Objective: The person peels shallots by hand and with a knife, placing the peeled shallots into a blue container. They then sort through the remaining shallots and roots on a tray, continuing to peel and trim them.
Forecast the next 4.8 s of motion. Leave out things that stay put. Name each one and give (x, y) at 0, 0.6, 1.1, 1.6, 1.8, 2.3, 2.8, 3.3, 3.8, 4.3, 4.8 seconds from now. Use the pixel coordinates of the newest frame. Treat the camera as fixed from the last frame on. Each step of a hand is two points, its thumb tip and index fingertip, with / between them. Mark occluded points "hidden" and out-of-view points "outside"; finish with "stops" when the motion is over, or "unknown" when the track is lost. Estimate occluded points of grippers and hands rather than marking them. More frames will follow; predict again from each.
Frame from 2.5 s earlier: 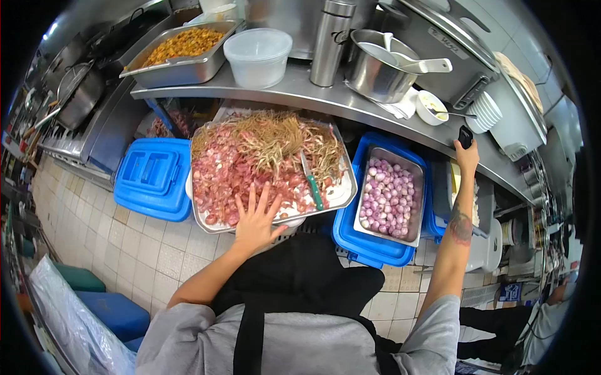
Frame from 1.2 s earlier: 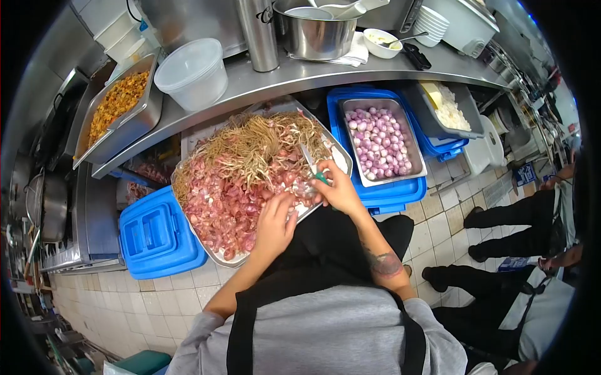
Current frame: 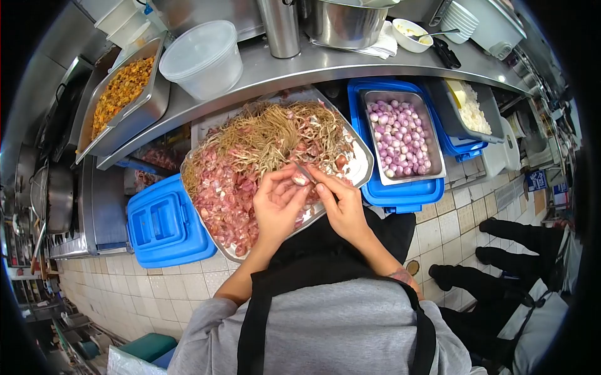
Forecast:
green-handled paring knife: (313, 181) (309, 192) (321, 176) (304, 193) (303, 190) (309, 179) (298, 193) (304, 194) (304, 197) (313, 169) (307, 187)
purple shallot: (300, 178) (295, 181) (299, 186) (291, 183) (291, 186) (291, 183) (287, 184) (294, 190) stops
left hand: (304, 188)/(293, 173) (296, 189)/(285, 170) (299, 195)/(291, 171) (292, 194)/(288, 172) (294, 197)/(290, 175) (291, 193)/(286, 168) (291, 195)/(288, 171) (297, 198)/(295, 177) stops
right hand: (318, 186)/(313, 168) (314, 200)/(309, 178) (326, 176)/(315, 165) (313, 201)/(306, 179) (315, 199)/(307, 181) (318, 188)/(311, 169) (311, 201)/(300, 184) (315, 201)/(307, 182) (318, 205)/(308, 189) (323, 179)/(317, 164) (316, 195)/(308, 181)

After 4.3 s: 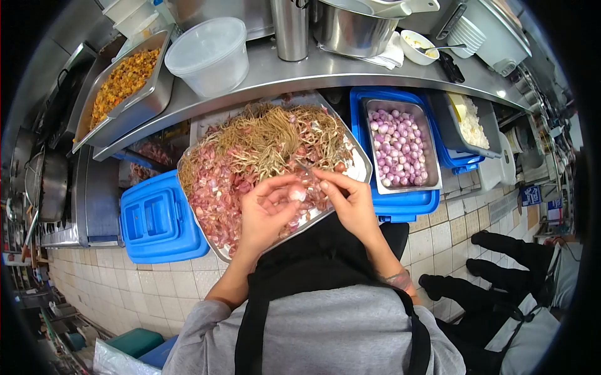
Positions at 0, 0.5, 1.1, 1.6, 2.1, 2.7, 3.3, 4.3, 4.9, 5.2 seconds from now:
green-handled paring knife: (314, 175) (308, 193) (309, 199) (316, 178) (305, 194) (306, 198) (308, 196) (304, 193) (301, 198) (306, 191)
right hand: (323, 185)/(318, 170) (316, 202)/(309, 186) (312, 206)/(309, 187) (321, 188)/(316, 175) (312, 201)/(306, 185) (310, 204)/(305, 185) (312, 202)/(307, 181) (314, 201)/(307, 185) (309, 205)/(301, 185) (313, 197)/(303, 185)

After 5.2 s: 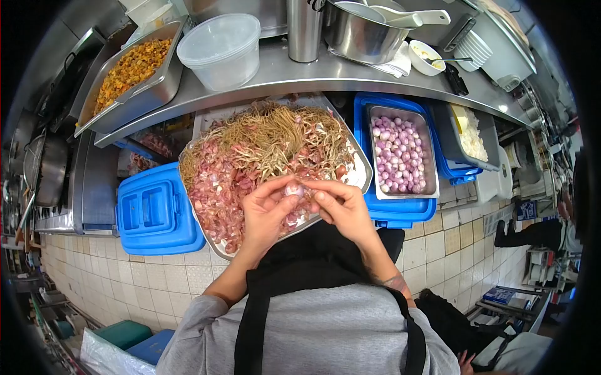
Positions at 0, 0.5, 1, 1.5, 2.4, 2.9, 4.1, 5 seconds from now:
green-handled paring knife: (310, 190) (306, 196) (323, 174) (305, 194) (317, 195) (305, 201) stops
left hand: (294, 198)/(291, 176) (293, 198)/(292, 179) (300, 204)/(294, 174) (294, 203)/(291, 182) (299, 207)/(295, 179) (296, 204)/(293, 179) (274, 188)/(290, 173) (283, 194)/(290, 179)
right hand: (316, 197)/(307, 184) (311, 203)/(305, 183) (328, 178)/(319, 166) (315, 201)/(309, 185) (324, 194)/(311, 186) (314, 209)/(309, 190) stops

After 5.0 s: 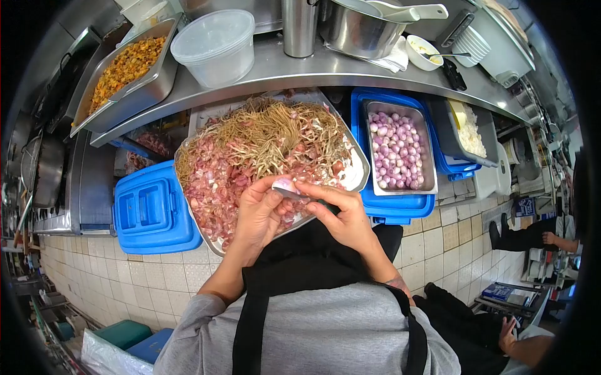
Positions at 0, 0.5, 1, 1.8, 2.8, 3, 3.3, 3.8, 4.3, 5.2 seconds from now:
green-handled paring knife: (301, 197) (315, 199) (314, 185) (317, 177) (347, 180) (346, 170) hidden hidden hidden (281, 173)
purple shallot: (284, 187) (292, 194) (289, 191) (291, 196) (357, 146) hidden hidden hidden hidden hidden
left hand: (279, 191)/(285, 175) (286, 202)/(291, 183) (286, 204)/(288, 176) (292, 209)/(293, 186) (359, 156)/(361, 143) (300, 160)/(306, 149) (257, 156)/(268, 149) (286, 162)/(282, 154) (274, 175)/(270, 170) (273, 180)/(268, 174)
right hand: (309, 208)/(302, 186) (320, 200)/(306, 190) (321, 196)/(310, 179) (323, 183)/(315, 168) (344, 185)/(341, 174) (345, 177)/(342, 164) (342, 181)/(337, 165) (337, 180)/(334, 171) (305, 177)/(301, 172) (279, 174)/(276, 170)

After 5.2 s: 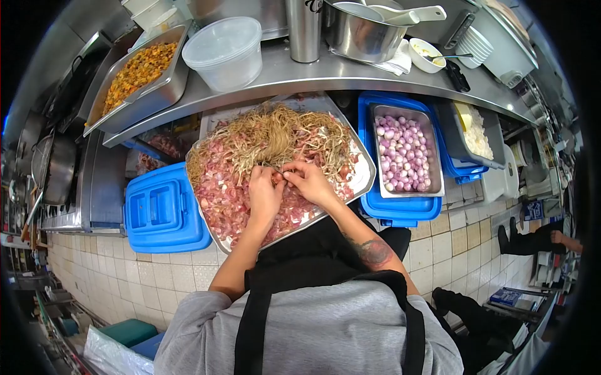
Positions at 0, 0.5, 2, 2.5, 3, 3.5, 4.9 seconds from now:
green-handled paring knife: (289, 174) (297, 170) (303, 182) (319, 185) (305, 189) (327, 167) (309, 182)
small reddish shallot: (277, 177) (280, 180) (297, 185) (300, 183) (293, 183) stops
left hand: (281, 181)/(276, 175) (287, 183)/(279, 173) (295, 194)/(294, 172) (302, 193)/(300, 166) (298, 191)/(291, 169) (298, 197)/(295, 169) (292, 193)/(288, 167)
right hand: (287, 175)/(284, 171) (297, 167)/(293, 165) (311, 187)/(311, 180) (321, 176)/(314, 174) (311, 195)/(306, 174) (326, 167)/(318, 159) (313, 187)/(305, 172)

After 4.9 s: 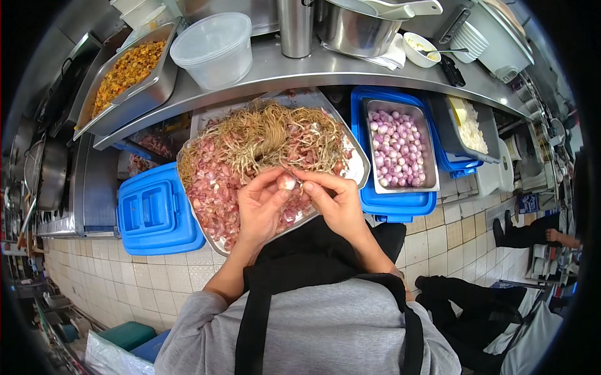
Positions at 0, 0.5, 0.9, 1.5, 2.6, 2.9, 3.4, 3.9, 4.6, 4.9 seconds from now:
green-handled paring knife: (302, 181) (297, 186) (294, 188) (291, 185) (287, 168) (297, 151) (283, 178) (297, 168) (317, 185) (315, 158)
small reddish shallot: (286, 182) (277, 178) (279, 180) (281, 179) (275, 166) (269, 158) (269, 168) (287, 164) (299, 175) (293, 168)
left hand: (285, 193)/(280, 166) (276, 187)/(275, 162) (282, 190)/(281, 165) (283, 189)/(278, 166) (273, 174)/(272, 154) (268, 170)/(272, 146) (274, 179)/(277, 152) (289, 176)/(292, 152) (298, 187)/(301, 158) (294, 177)/(289, 145)
right hand: (306, 186)/(297, 171) (301, 192)/(295, 172) (302, 197)/(294, 177) (299, 191)/(293, 171) (292, 175)/(287, 159) (299, 158)/(296, 146) (291, 187)/(286, 165) (303, 177)/(299, 161) (320, 178)/(308, 171) (319, 160)/(314, 150)

